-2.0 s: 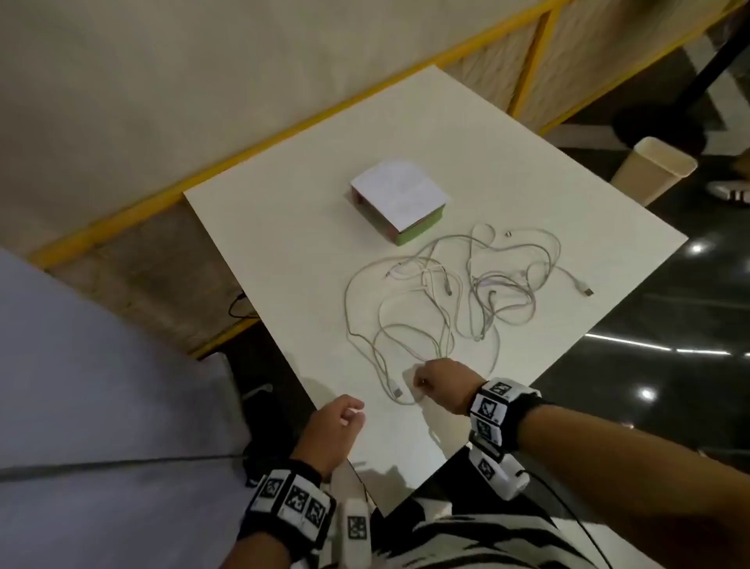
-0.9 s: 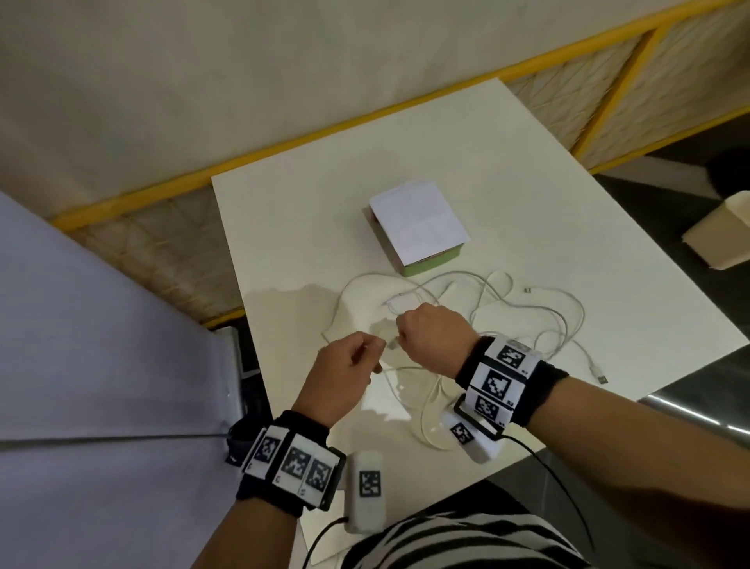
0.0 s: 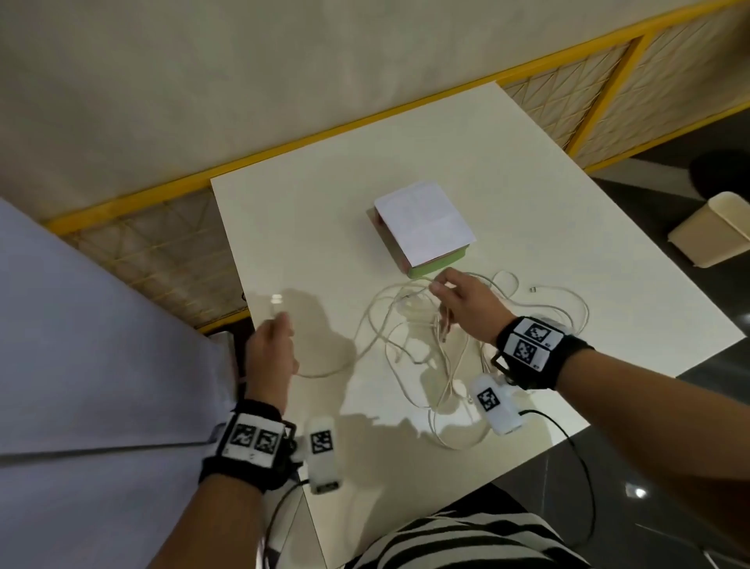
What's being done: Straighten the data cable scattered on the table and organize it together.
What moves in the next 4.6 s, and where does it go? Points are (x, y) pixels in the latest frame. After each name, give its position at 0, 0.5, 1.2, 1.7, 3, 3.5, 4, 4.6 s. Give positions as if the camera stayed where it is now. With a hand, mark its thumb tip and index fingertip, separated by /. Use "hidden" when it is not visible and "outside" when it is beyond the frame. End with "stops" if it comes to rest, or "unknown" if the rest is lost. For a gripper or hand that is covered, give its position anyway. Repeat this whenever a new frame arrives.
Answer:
bunch of white data cables: (431, 340) (434, 352) (463, 341) (484, 338) (490, 337) (470, 342) (478, 294) (456, 300)
left hand: (282, 314)/(289, 338) (344, 305)/(352, 318) (218, 303)/(233, 317) (315, 321)/(329, 326) (282, 305)/(300, 309) (380, 274)/(383, 275) (383, 287)/(385, 309) (326, 271)/(331, 277)
right hand: (431, 285)/(438, 297) (378, 310)/(384, 307) (509, 230)/(517, 229) (615, 256)/(624, 253) (625, 326)/(624, 319) (450, 251)/(461, 255) (383, 278)/(380, 285) (402, 330)/(414, 342)

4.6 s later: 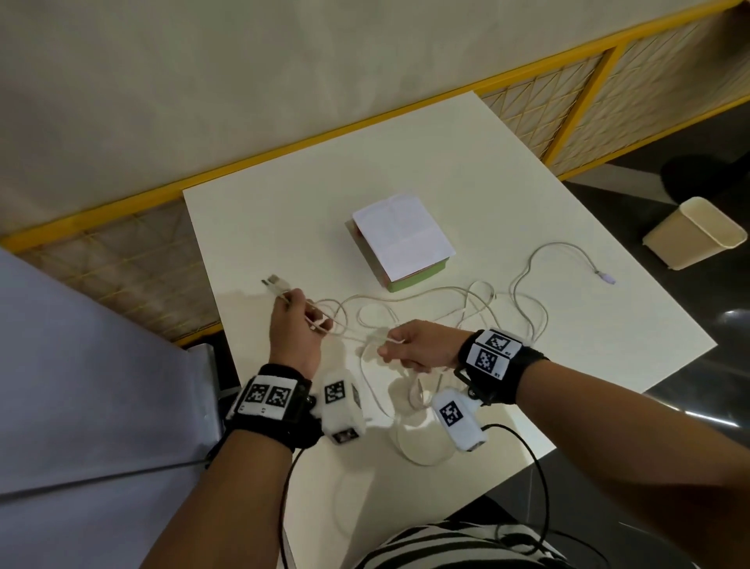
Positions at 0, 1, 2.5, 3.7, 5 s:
bunch of white data cables: (434, 319) (453, 326) (426, 345) (421, 359) (403, 346)
left hand: (300, 291)/(305, 299) (394, 313)/(394, 330) (204, 333)/(214, 345) (396, 301)/(397, 296) (220, 285)/(229, 289)
right hand: (380, 351)/(392, 363) (388, 329)/(388, 327) (508, 391)/(522, 394) (406, 274)/(412, 288) (484, 309)/(508, 329)

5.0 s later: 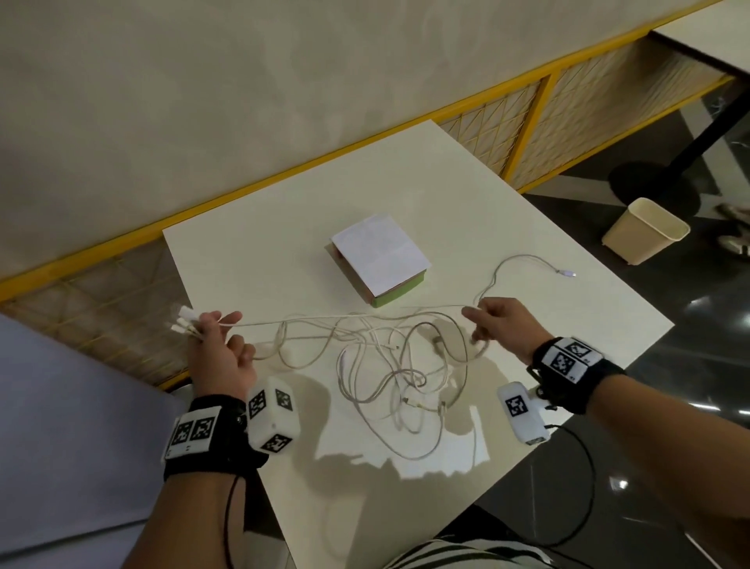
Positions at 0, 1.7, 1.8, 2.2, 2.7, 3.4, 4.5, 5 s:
bunch of white data cables: (393, 352) (401, 352) (403, 352) (406, 353) (388, 348) (388, 347) (408, 309) (384, 329)
right hand: (463, 311)/(486, 327) (546, 285)/(551, 284) (549, 285)/(550, 283) (520, 332)/(512, 328) (453, 343)/(458, 345) (461, 327)/(462, 332) (475, 231)/(479, 235) (382, 282)/(384, 296)

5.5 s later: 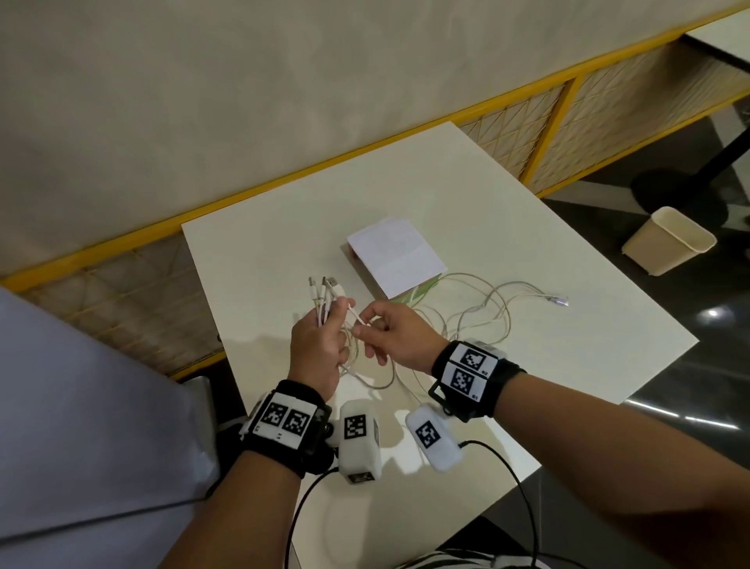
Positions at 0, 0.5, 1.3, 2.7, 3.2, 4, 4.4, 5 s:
bunch of white data cables: (428, 314) (393, 340) (420, 379) (411, 347) (391, 331) (398, 328) (405, 334) (381, 359)
left hand: (341, 299)/(355, 309) (201, 289)/(220, 295) (380, 319)/(376, 326) (154, 342)/(162, 363) (187, 355)/(192, 376) (282, 336)/(275, 360) (319, 329)/(332, 344) (205, 297)/(224, 312)
right hand: (352, 325)/(360, 332) (435, 343)/(439, 346) (380, 334)/(379, 343) (570, 307)/(581, 299) (381, 375)/(384, 369) (378, 350)/(383, 360) (329, 364)/(326, 366) (448, 370)/(462, 391)

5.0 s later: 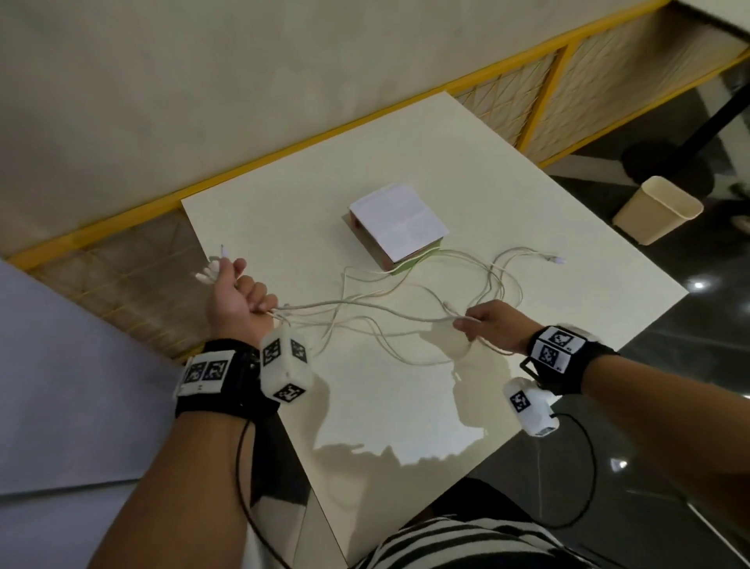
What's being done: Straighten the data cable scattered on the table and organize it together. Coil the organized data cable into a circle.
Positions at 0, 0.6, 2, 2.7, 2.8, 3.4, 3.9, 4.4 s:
bunch of white data cables: (393, 311) (392, 316) (396, 298) (457, 275) (458, 267) (467, 265) (397, 294) (375, 288)
left hand: (220, 256)/(241, 269) (171, 284)/(195, 298) (279, 242)/(284, 263) (298, 266)/(300, 268) (287, 271)/(283, 269) (352, 287)/(341, 310) (250, 309)/(248, 331) (243, 304)/(243, 325)
right hand: (455, 322)/(469, 341) (531, 311)/(554, 321) (416, 299)/(405, 248) (354, 288)/(375, 301) (361, 283)/(387, 291) (377, 293)/(404, 292) (449, 288)/(473, 297) (473, 279)/(483, 293)

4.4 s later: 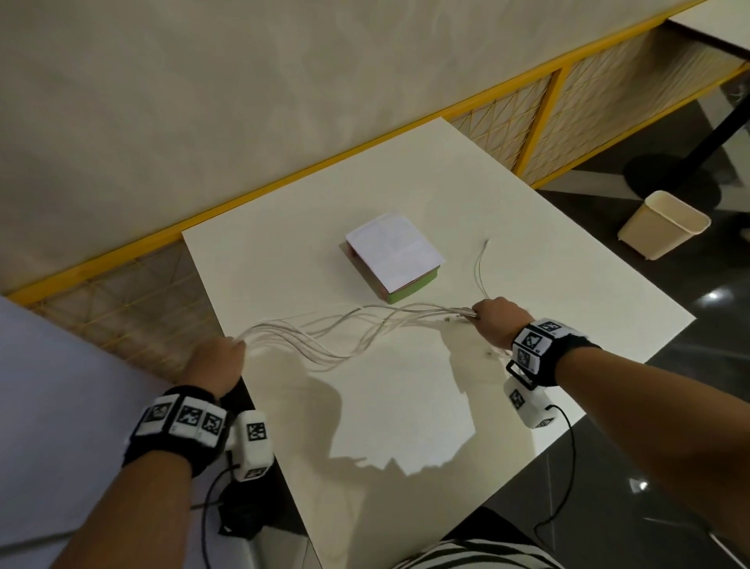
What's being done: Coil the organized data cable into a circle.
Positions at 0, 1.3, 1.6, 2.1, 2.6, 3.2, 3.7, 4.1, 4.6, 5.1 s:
bunch of white data cables: (369, 323) (370, 320) (363, 317) (389, 330) (422, 315) (406, 337) (484, 334) (473, 337) (478, 336) (481, 344)
left hand: (236, 343)/(237, 363) (295, 290)/(306, 301) (227, 285)/(241, 296) (285, 317)/(297, 327) (345, 314)/(356, 330) (315, 368)/(318, 394) (339, 353)/(339, 360) (301, 355)/(292, 370) (322, 344)/(302, 336) (360, 325)/(381, 336)
right hand: (469, 312)/(480, 325) (410, 335)/(440, 349) (482, 335)/(500, 349) (506, 349)/(514, 314) (366, 345)/(353, 309) (498, 312)/(495, 291) (343, 370)/(325, 327) (346, 354)/(372, 362) (362, 332)/(382, 341) (368, 347)/(369, 345)

